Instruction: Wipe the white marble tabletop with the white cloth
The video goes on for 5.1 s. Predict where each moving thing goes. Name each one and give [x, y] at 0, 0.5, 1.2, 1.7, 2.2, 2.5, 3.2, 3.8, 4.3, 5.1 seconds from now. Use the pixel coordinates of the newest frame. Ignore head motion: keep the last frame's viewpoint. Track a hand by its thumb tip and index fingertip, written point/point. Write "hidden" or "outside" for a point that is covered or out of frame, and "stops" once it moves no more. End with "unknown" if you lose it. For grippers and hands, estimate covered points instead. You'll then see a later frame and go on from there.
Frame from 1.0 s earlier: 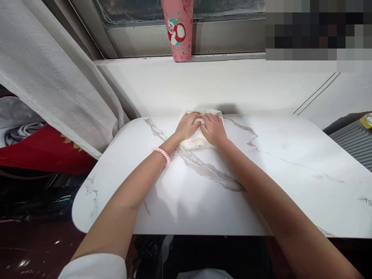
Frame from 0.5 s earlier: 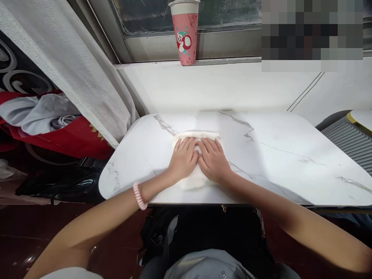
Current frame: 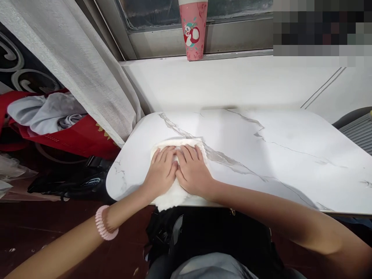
white cloth: [177, 170] [166, 135] [159, 123] [150, 143] [147, 183] [159, 164] [188, 120] [186, 131] [186, 178] [206, 132]
left hand: [174, 161]/[179, 153] [166, 129]/[169, 126] [157, 115]/[160, 114] [147, 135]/[151, 132] [147, 173]/[152, 160] [160, 154]/[163, 148] [186, 112]/[190, 109] [185, 126]/[187, 122] [186, 171]/[186, 159] [206, 126]/[208, 122]
right hand: [177, 166]/[176, 151] [166, 131]/[167, 123] [158, 118]/[159, 114] [149, 138]/[150, 130] [148, 177]/[148, 160] [162, 158]/[160, 148] [189, 112]/[187, 110] [187, 130]/[187, 121] [190, 176]/[185, 158] [210, 129]/[206, 121]

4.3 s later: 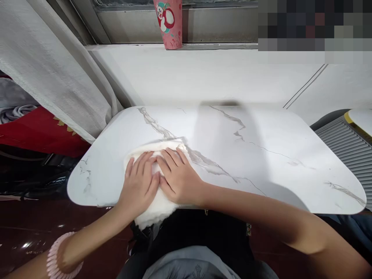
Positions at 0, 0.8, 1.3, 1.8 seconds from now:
white cloth: [155, 180] [186, 130] [193, 120] [208, 131]
left hand: [156, 172]/[159, 159] [186, 124]/[189, 120] [193, 113]/[197, 110] [208, 125]/[212, 120]
right hand: [159, 178]/[157, 158] [189, 127]/[186, 118] [197, 115]/[194, 108] [212, 128]/[209, 119]

